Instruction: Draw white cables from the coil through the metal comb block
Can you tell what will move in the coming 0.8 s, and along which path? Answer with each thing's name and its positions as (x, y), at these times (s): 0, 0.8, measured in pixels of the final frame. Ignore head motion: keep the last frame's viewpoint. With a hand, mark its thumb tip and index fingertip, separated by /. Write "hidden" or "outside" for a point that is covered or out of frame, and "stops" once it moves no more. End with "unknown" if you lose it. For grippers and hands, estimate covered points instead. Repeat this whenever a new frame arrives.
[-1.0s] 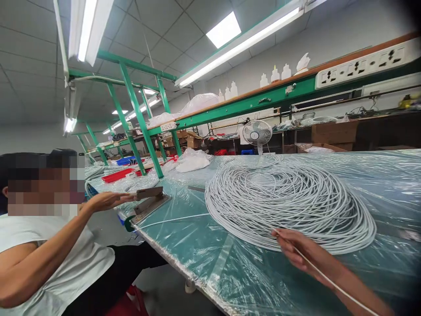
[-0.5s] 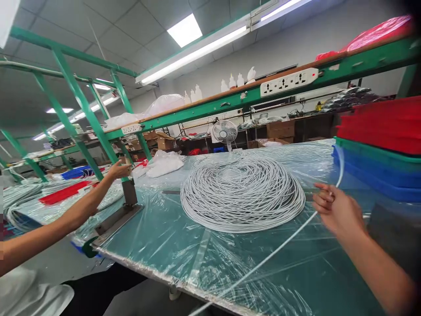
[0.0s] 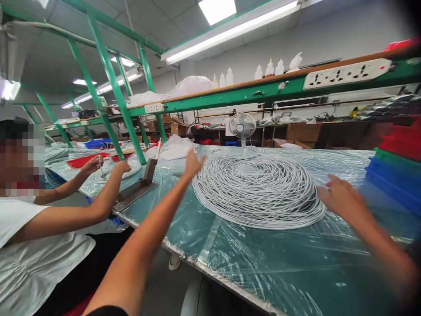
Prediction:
left hand: (209, 160)/(204, 153) (180, 218)/(185, 201)
right hand: (316, 183)/(312, 182) (247, 230)/(243, 232)

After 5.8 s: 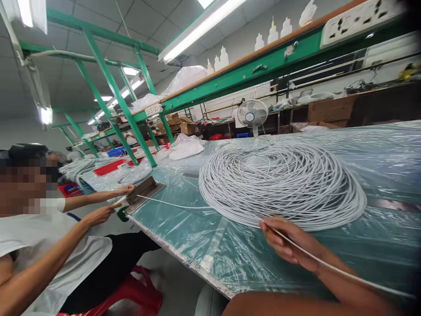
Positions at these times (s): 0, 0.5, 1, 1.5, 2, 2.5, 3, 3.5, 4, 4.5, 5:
white cable: (284, 238) (313, 249) hidden hidden hidden hidden hidden hidden hidden hidden hidden
white cable: hidden hidden hidden hidden hidden hidden hidden hidden (77, 237) (77, 237) (302, 225)
right hand: (262, 218)/(262, 228) outside (372, 160)/(375, 143) (231, 248)/(222, 247) (239, 242)/(233, 243) (239, 243)/(234, 244) (239, 245)/(232, 245) (239, 246)/(233, 245) (241, 247)/(232, 244) (248, 245)/(238, 238) (246, 238)/(241, 233)

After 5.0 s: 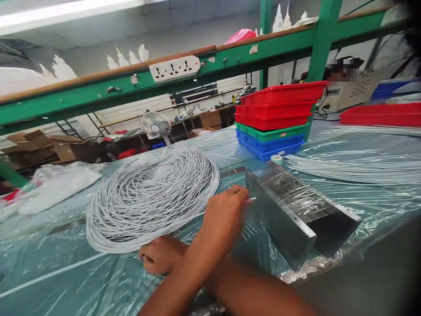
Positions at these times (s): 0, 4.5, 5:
white cable: (89, 259) (140, 301) hidden
right hand: (146, 264)/(143, 263) (223, 155)/(220, 160) (191, 169)/(187, 160)

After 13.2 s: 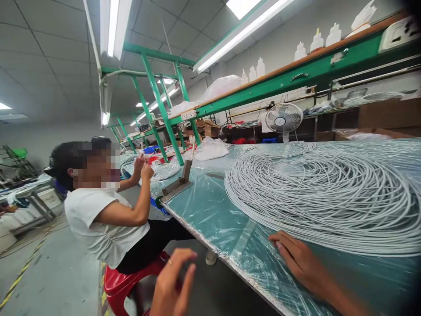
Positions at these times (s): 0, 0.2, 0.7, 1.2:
white cable: hidden hidden (180, 200) (253, 215)
left hand: (191, 264)/(195, 256) (171, 215)/(170, 204) (228, 257)/(231, 252) outside

